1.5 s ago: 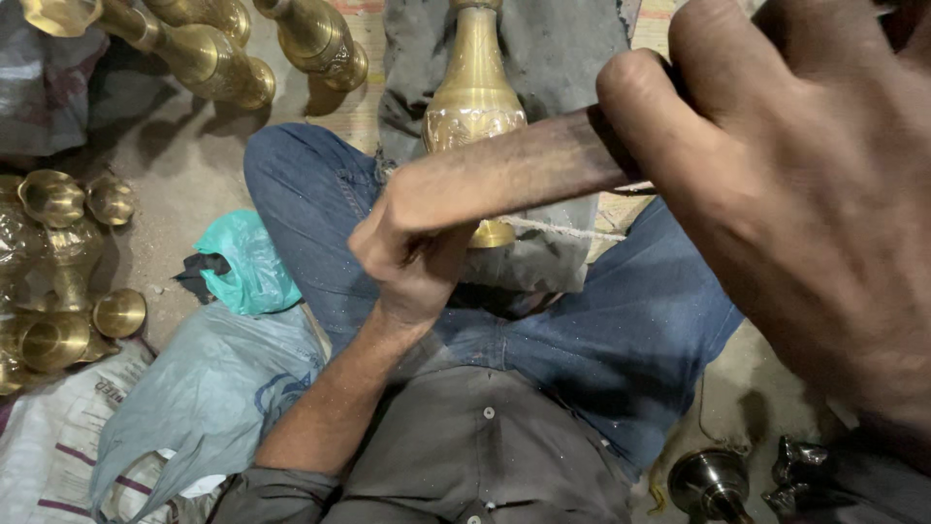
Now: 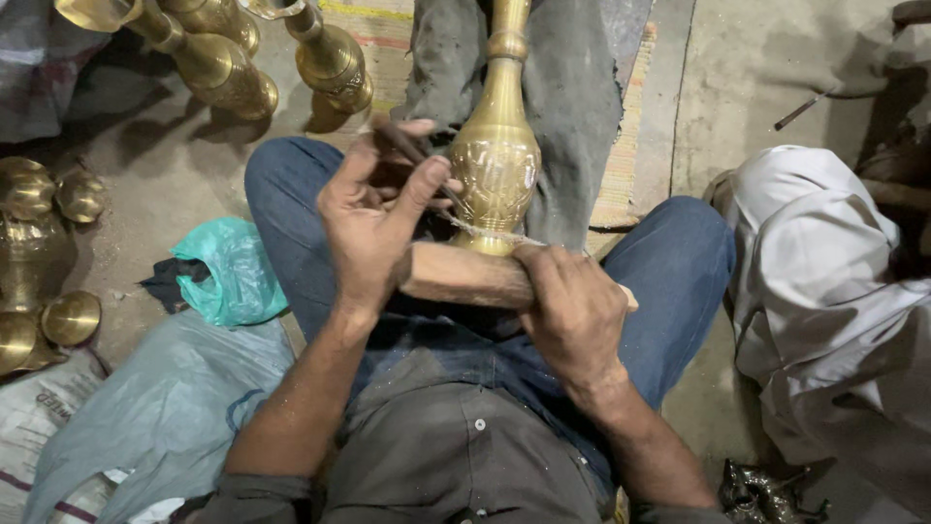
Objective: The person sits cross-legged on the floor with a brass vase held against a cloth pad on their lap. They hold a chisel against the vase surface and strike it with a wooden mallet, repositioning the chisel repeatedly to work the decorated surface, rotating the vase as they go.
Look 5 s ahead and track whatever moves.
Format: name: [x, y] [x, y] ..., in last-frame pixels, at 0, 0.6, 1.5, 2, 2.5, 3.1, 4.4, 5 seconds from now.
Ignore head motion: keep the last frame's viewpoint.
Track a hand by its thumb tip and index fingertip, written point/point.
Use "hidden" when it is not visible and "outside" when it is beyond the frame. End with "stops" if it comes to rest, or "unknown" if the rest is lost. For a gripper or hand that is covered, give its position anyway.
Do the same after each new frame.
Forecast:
wooden mallet: [516, 284] [637, 206] [668, 196] [678, 209] [678, 204] [662, 215] [690, 224] [700, 210]
dark metal chisel: [417, 157] [522, 181] [544, 189] [551, 200] [540, 203] [536, 208] [535, 218] [508, 177]
left hand: [438, 167]/[425, 129] [526, 212]/[544, 157] [547, 217]/[574, 170] [543, 225]/[574, 185] [532, 228]/[563, 186] [521, 227]/[561, 191] [522, 242]/[562, 203] [512, 209]/[530, 168]
right hand: [528, 286]/[520, 252] [590, 225]/[635, 192] [657, 183]/[679, 178] [656, 165]/[677, 182] [648, 173]/[673, 188] [651, 179]/[679, 187] [657, 180]/[682, 194] [664, 180]/[696, 186]

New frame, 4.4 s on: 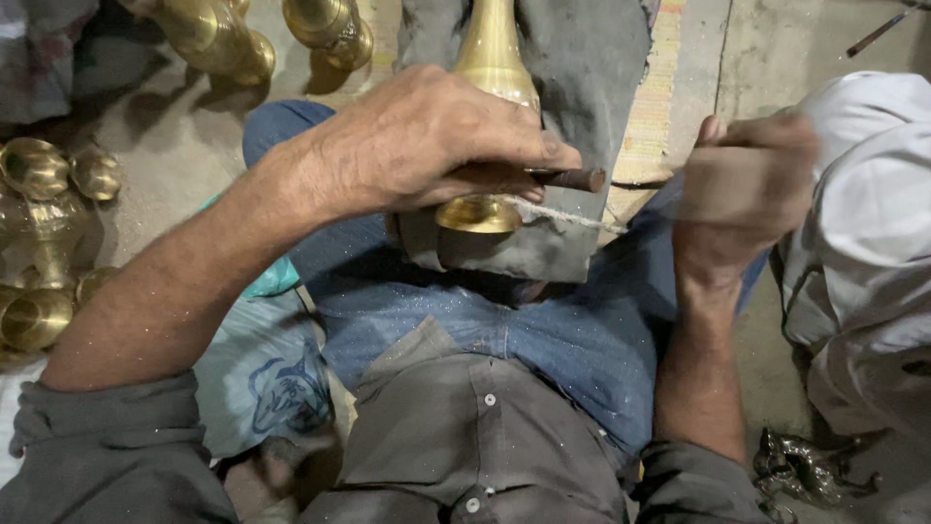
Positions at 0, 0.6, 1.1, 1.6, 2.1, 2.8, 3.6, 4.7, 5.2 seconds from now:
wooden mallet: [735, 175] [748, 157] [843, 106] [708, 120] [613, 228] [538, 238] [512, 252] [650, 74] [627, 48]
dark metal chisel: [547, 176] [517, 130] [507, 147] [510, 143] [281, 96] [350, 130] [387, 125] [456, 138] [443, 179]
engraved brass vase: [490, 80] [490, 80] [490, 80] [490, 80] [490, 80] [509, 75] [499, 80] stops
left hand: [532, 205]/[577, 158] [523, 167]/[542, 117] [511, 176]/[526, 125] [510, 165]/[523, 116] [289, 81]/[271, 48] [357, 130]/[344, 100] [411, 130]/[391, 93] [491, 150]/[461, 104] [489, 161]/[463, 143]
right hand: [696, 123]/[727, 139] [705, 124]/[744, 128] [705, 114]/[768, 77] [711, 103]/[735, 92] [582, 218]/[602, 180] [558, 250]/[548, 208] [524, 268]/[527, 224] [636, 102]/[643, 32] [641, 46]/outside

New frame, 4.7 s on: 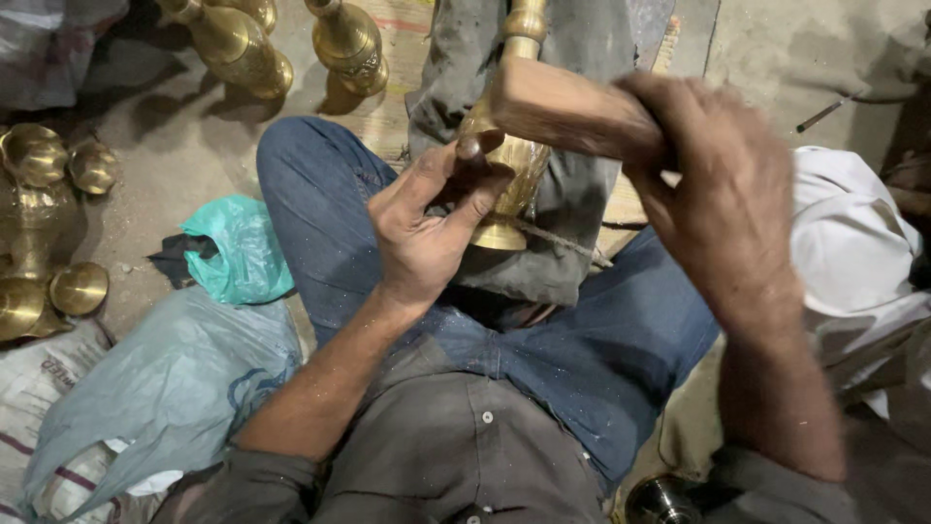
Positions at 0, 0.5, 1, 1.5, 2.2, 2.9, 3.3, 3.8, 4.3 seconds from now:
wooden mallet: [640, 128] [630, 103] [616, 133] [611, 146] [619, 141] [616, 165] [621, 166] [633, 164] [654, 157]
dark metal chisel: [465, 166] [448, 203] hidden hidden hidden hidden hidden hidden hidden
left hand: [496, 180]/[474, 136] [492, 190]/[469, 172] [481, 194]/[449, 188] [472, 201]/[458, 183] [481, 198]/[461, 184] [481, 204]/[468, 193] [492, 211]/[464, 186] [490, 207]/[466, 182] [475, 214]/[470, 192]
right hand: [626, 151]/[637, 93] [641, 103]/[647, 55] [645, 134]/[653, 78] [649, 136]/[678, 104] [669, 143]/[673, 101] [669, 156]/[672, 111] [662, 161]/[668, 109] [664, 156]/[673, 114] [695, 155]/[705, 126]

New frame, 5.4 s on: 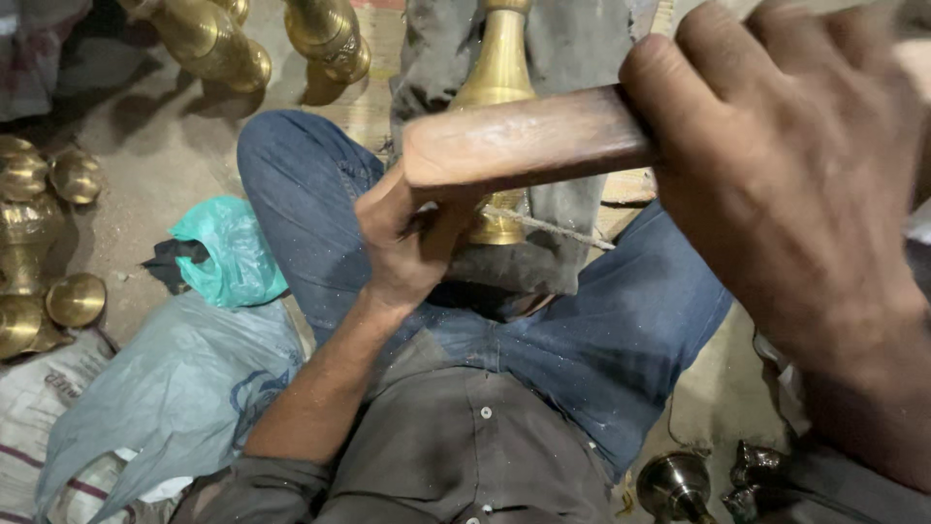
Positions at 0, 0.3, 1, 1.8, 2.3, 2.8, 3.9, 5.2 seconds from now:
wooden mallet: [647, 125] [546, 269] [506, 263] [650, 156] [727, 159] [668, 169] [731, 156] [674, 166]
dark metal chisel: hidden [355, 137] [388, 114] [548, 129] [563, 145] stops
left hand: [474, 189]/[466, 167] [374, 138]/[353, 94] [411, 121]/[395, 74] [544, 169]/[555, 112] [556, 177]/[570, 124] [556, 180]/[574, 125] [554, 181]/[571, 128] [552, 174]/[566, 119]
right hand: [671, 99]/[687, 90] [538, 244]/[511, 222] [504, 260]/[475, 226] [632, 177]/[666, 134] [673, 174]/[702, 151] [678, 196]/[693, 159] [671, 195]/[682, 176] [687, 184]/[715, 147]

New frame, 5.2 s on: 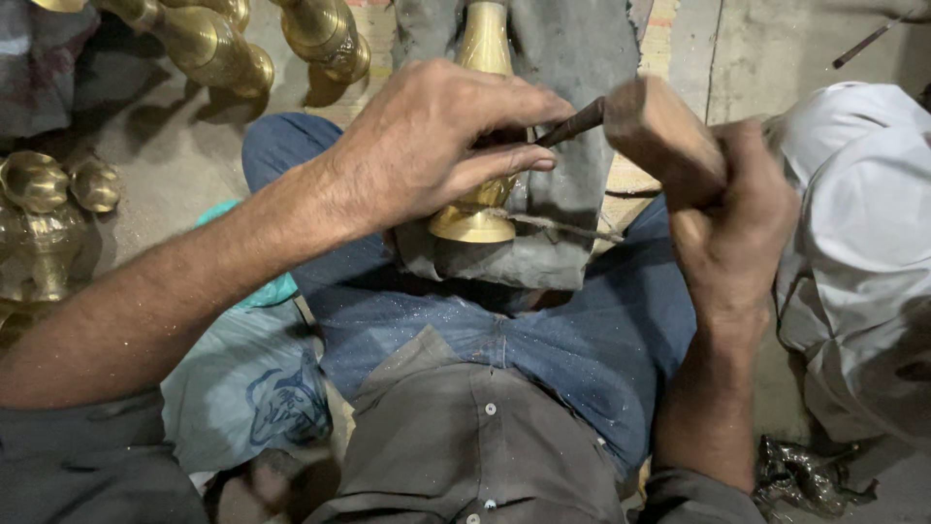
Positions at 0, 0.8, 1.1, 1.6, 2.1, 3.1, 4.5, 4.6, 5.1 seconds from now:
wooden mallet: [684, 153] [769, 114] [753, 123] [683, 139] [765, 112] [680, 144] [779, 97] [783, 97] [771, 95]
left hand: [550, 167]/[564, 109] [545, 165]/[564, 104] [545, 168]/[559, 107] [537, 173]/[550, 116] [548, 168]/[564, 105] [539, 170]/[546, 116] [533, 158]/[554, 99] [536, 161]/[554, 101] [534, 165]/[546, 101]
right hand: [698, 171]/[727, 131] [693, 145]/[749, 108] [691, 152]/[725, 144] [686, 157]/[708, 138] [694, 142]/[759, 85] [687, 165]/[718, 140] [716, 135]/[781, 59] [708, 128]/[769, 59] [690, 142]/[719, 132]

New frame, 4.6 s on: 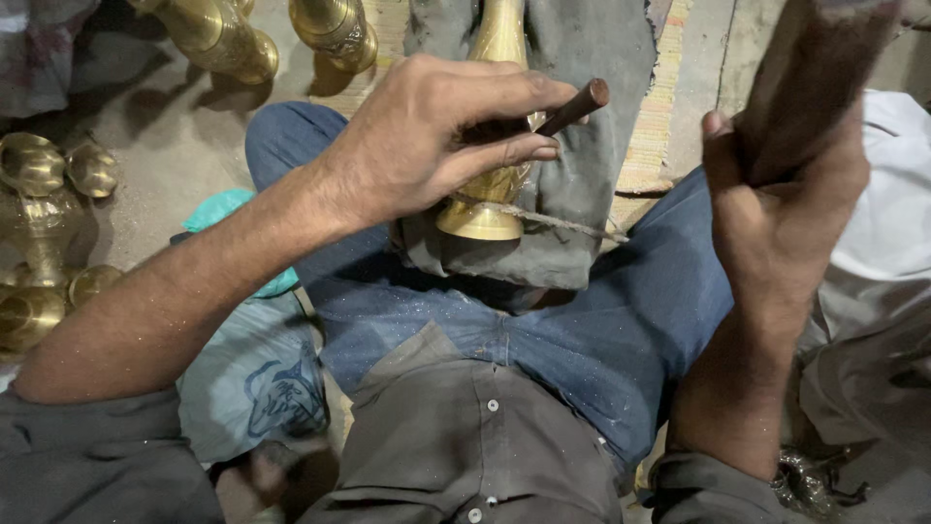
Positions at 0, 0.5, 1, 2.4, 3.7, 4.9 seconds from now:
wooden mallet: [797, 102] [785, 100] [798, 98] [784, 97] [759, 123] [597, 205]
dark metal chisel: [557, 119] [553, 121] [556, 118] [551, 119] [552, 115] [537, 104]
left hand: [545, 159]/[566, 98] [544, 163]/[559, 98] [545, 160]/[568, 95] [542, 156]/[557, 99] [543, 155]/[556, 93] [533, 144]/[541, 78]
right hand: [719, 131]/[785, 63] [699, 144]/[730, 135] [709, 137]/[762, 87] [700, 142]/[725, 121] [705, 148]/[740, 137] [574, 247]/[592, 185]

